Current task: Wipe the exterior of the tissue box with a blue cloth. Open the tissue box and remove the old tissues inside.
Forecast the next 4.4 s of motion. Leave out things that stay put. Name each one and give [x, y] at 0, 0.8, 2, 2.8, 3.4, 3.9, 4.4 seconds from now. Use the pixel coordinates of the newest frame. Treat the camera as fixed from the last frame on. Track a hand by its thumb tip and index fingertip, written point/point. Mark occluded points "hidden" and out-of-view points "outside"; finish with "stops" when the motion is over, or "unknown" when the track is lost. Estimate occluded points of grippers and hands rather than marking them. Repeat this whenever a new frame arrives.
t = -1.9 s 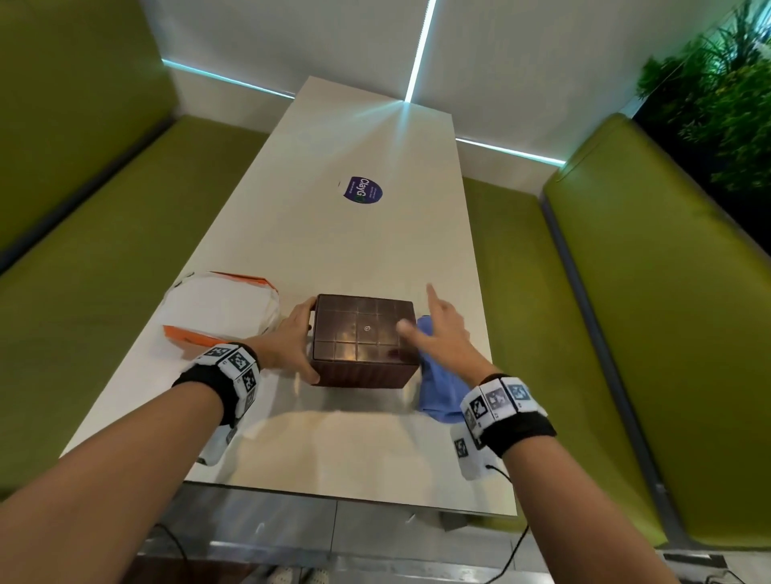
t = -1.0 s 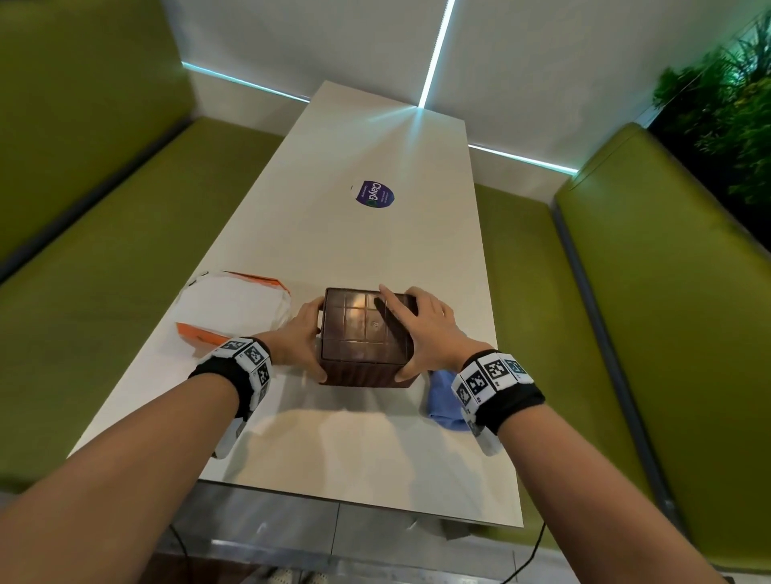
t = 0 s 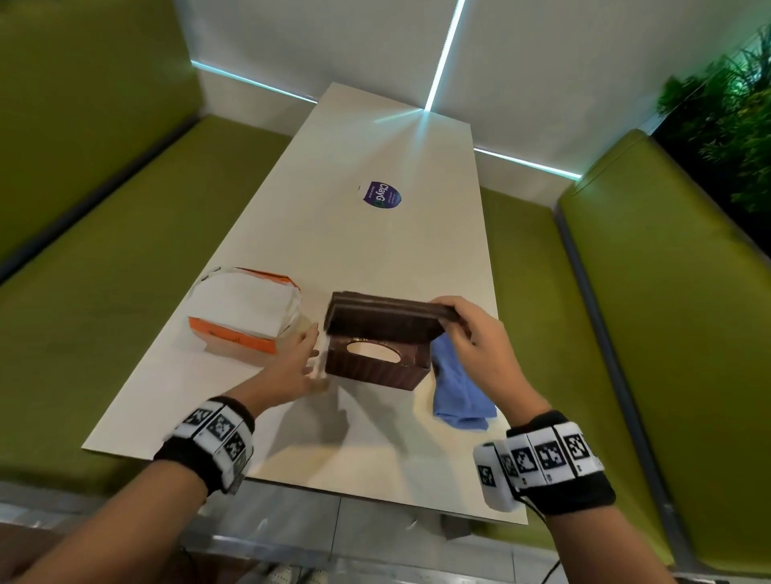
brown tissue box lid: [390, 315] [369, 444] [346, 448] stops
stack of white tissues: [245, 301] [245, 301] [263, 321] [258, 324] [252, 309] [252, 268] [337, 294]
left hand: [332, 383]/[320, 325] [247, 433]/[260, 397] [257, 312]/[259, 293] [247, 345]/[259, 308] [231, 325]/[232, 303] [232, 244]/[217, 221] [281, 277]/[265, 249]
right hand: [447, 319]/[429, 305] [416, 410]/[405, 402] [273, 341]/[264, 340] [261, 339]/[277, 313] [261, 326]/[281, 303] [270, 256]/[289, 257] [372, 280]/[384, 287]

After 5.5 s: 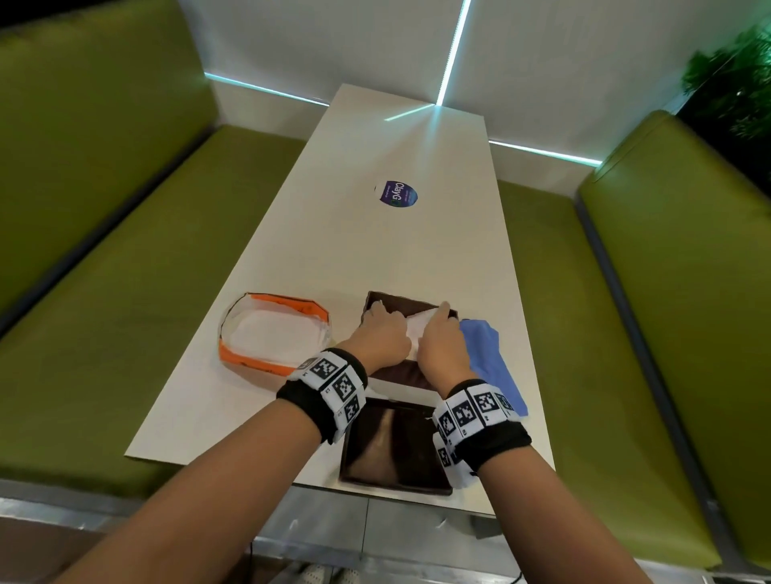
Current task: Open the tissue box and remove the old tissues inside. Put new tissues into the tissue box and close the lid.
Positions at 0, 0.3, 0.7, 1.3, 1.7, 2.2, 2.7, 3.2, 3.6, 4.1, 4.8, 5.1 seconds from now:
stack of white tissues: [416, 331] [410, 335] [385, 340] [355, 341] [355, 341] [355, 341] [355, 341] [355, 341] [355, 341] [355, 341] hidden hidden
stack of white tissues: [275, 336] [275, 336] [275, 336] [286, 338] [282, 334] [264, 349] [264, 328] [266, 304] [273, 284] [319, 291] [340, 300] [353, 305]
orange tissue wrapper: [275, 340] [275, 340] [275, 340] [279, 337] [274, 337] [263, 358] [251, 337] stops
left hand: [396, 337]/[390, 333] [397, 333]/[390, 320] [311, 299]/[331, 297] [289, 341]/[286, 319] [290, 353]/[277, 330] [276, 365]/[286, 339] [273, 346]/[273, 320] [263, 322]/[277, 272] [274, 299]/[267, 242] [321, 277]/[305, 254] [325, 270]/[313, 265] [329, 266]/[320, 267]
right hand: [430, 340]/[446, 309] [423, 343]/[431, 321] [384, 322]/[390, 290] [297, 379]/[292, 359] [283, 375]/[295, 369] [281, 363]/[279, 327] [278, 345]/[297, 314] [298, 319]/[304, 298] [317, 300]/[335, 277] [377, 278]/[413, 252] [399, 282]/[403, 286] [410, 285]/[421, 285]

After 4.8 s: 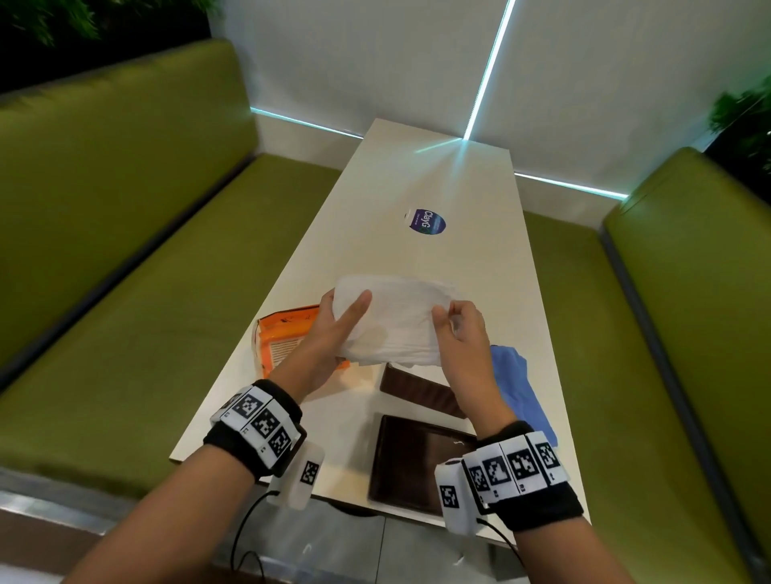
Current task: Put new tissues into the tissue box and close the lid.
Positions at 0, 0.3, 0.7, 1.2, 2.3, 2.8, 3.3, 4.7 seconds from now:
stack of white tissues: [393, 319] [402, 324] [441, 324] [466, 339] [436, 350] [436, 352] [435, 355] [428, 350]
left hand: [370, 292]/[355, 286] [373, 288]/[361, 288] [418, 290]/[391, 281] [427, 312]/[419, 297] [415, 363]/[413, 332] [415, 357]/[432, 346] [407, 360]/[421, 347] [371, 533]/[378, 495]
right hand: [438, 306]/[440, 309] [448, 309]/[457, 310] [456, 314]/[458, 309] [482, 339]/[495, 334] [454, 364]/[470, 340] [455, 372]/[438, 350] [465, 366]/[456, 356] [468, 576]/[466, 509]

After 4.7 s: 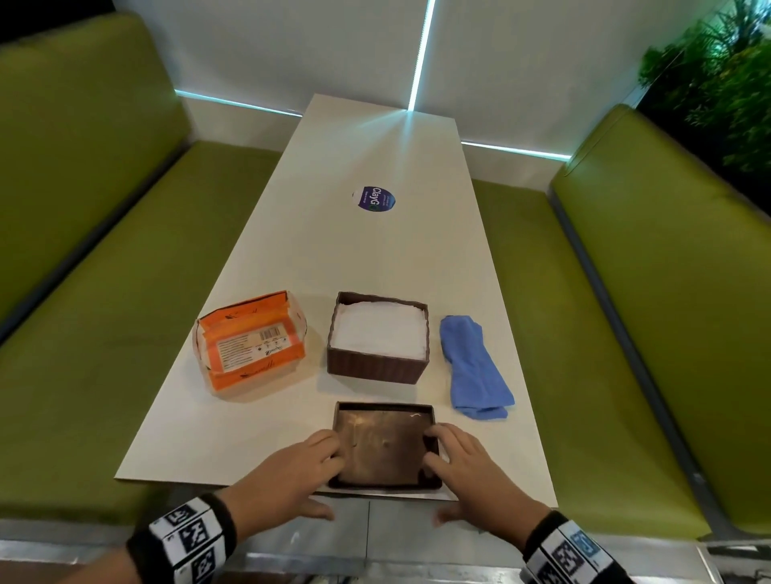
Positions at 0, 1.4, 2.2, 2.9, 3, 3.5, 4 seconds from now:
brown tissue box body: [378, 343] [378, 343] [378, 343] [387, 351] [386, 351] [383, 348] [393, 327]
brown tissue box lid: [384, 446] [380, 330] [385, 322] [383, 325] [383, 325] [382, 323] [393, 332]
left hand: [338, 517]/[343, 478] [353, 305]/[349, 302] [353, 294]/[342, 278] [347, 298]/[338, 285] [347, 293]/[342, 279] [352, 294]/[337, 291] [364, 290]/[358, 282]
right hand: [436, 540]/[431, 477] [424, 317]/[424, 323] [441, 306]/[437, 314] [430, 304]/[427, 307] [428, 305]/[427, 309] [406, 299]/[428, 298] [426, 303]/[409, 319]

